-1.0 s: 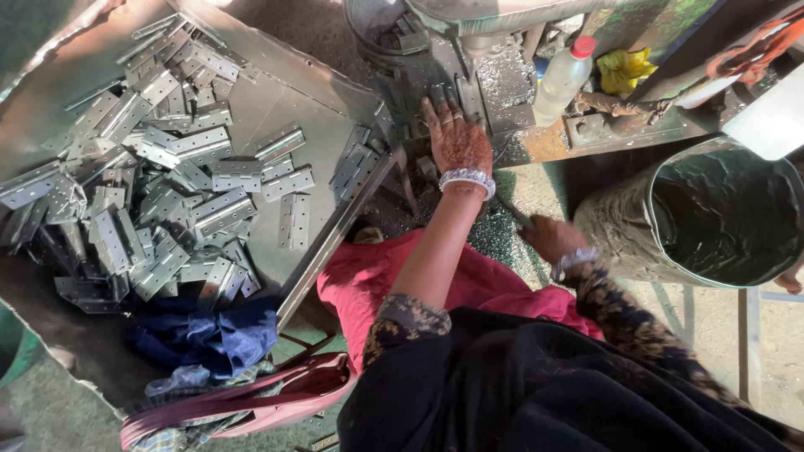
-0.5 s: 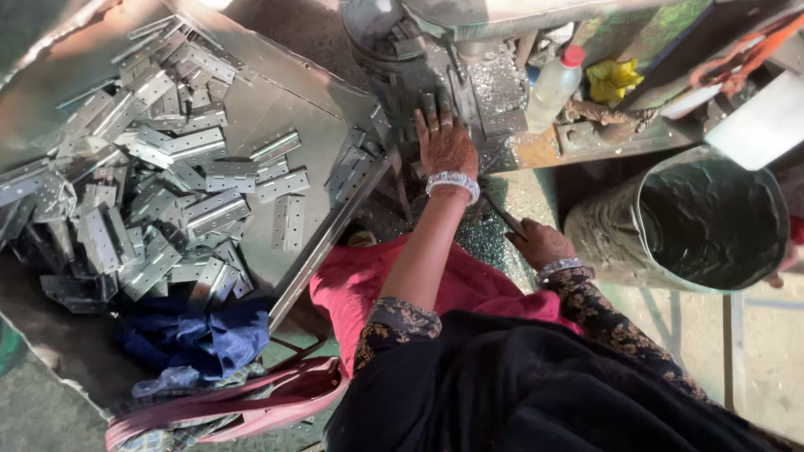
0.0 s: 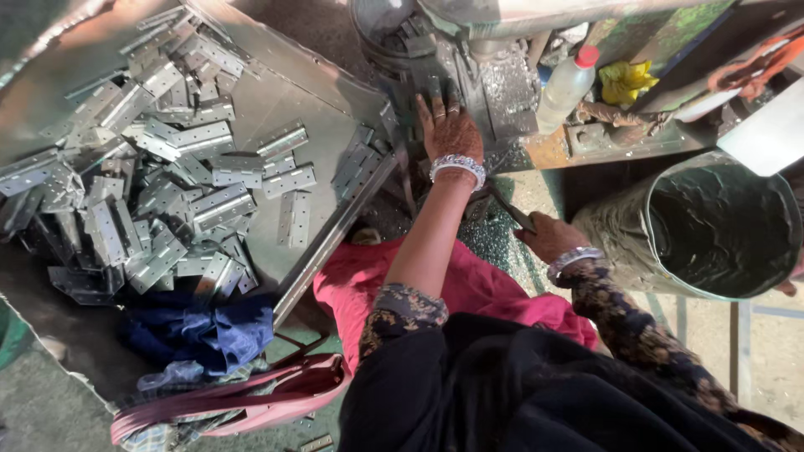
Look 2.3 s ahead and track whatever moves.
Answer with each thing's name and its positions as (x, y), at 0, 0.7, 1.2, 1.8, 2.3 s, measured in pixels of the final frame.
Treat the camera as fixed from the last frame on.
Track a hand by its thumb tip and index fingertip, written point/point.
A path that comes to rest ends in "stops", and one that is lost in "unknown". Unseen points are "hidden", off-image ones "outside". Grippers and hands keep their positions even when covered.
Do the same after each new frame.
steel hinge: hidden (357, 151) (377, 159) (442, 107) (440, 102)
left hand: (466, 122)/(459, 109) (360, 162)/(334, 147) (381, 162)/(374, 144) (476, 132)/(463, 120) (474, 123)/(465, 109)
right hand: (514, 230)/(535, 232) (514, 215)/(539, 212) (505, 223)/(527, 204) (510, 223)/(532, 220) (511, 234)/(531, 234)

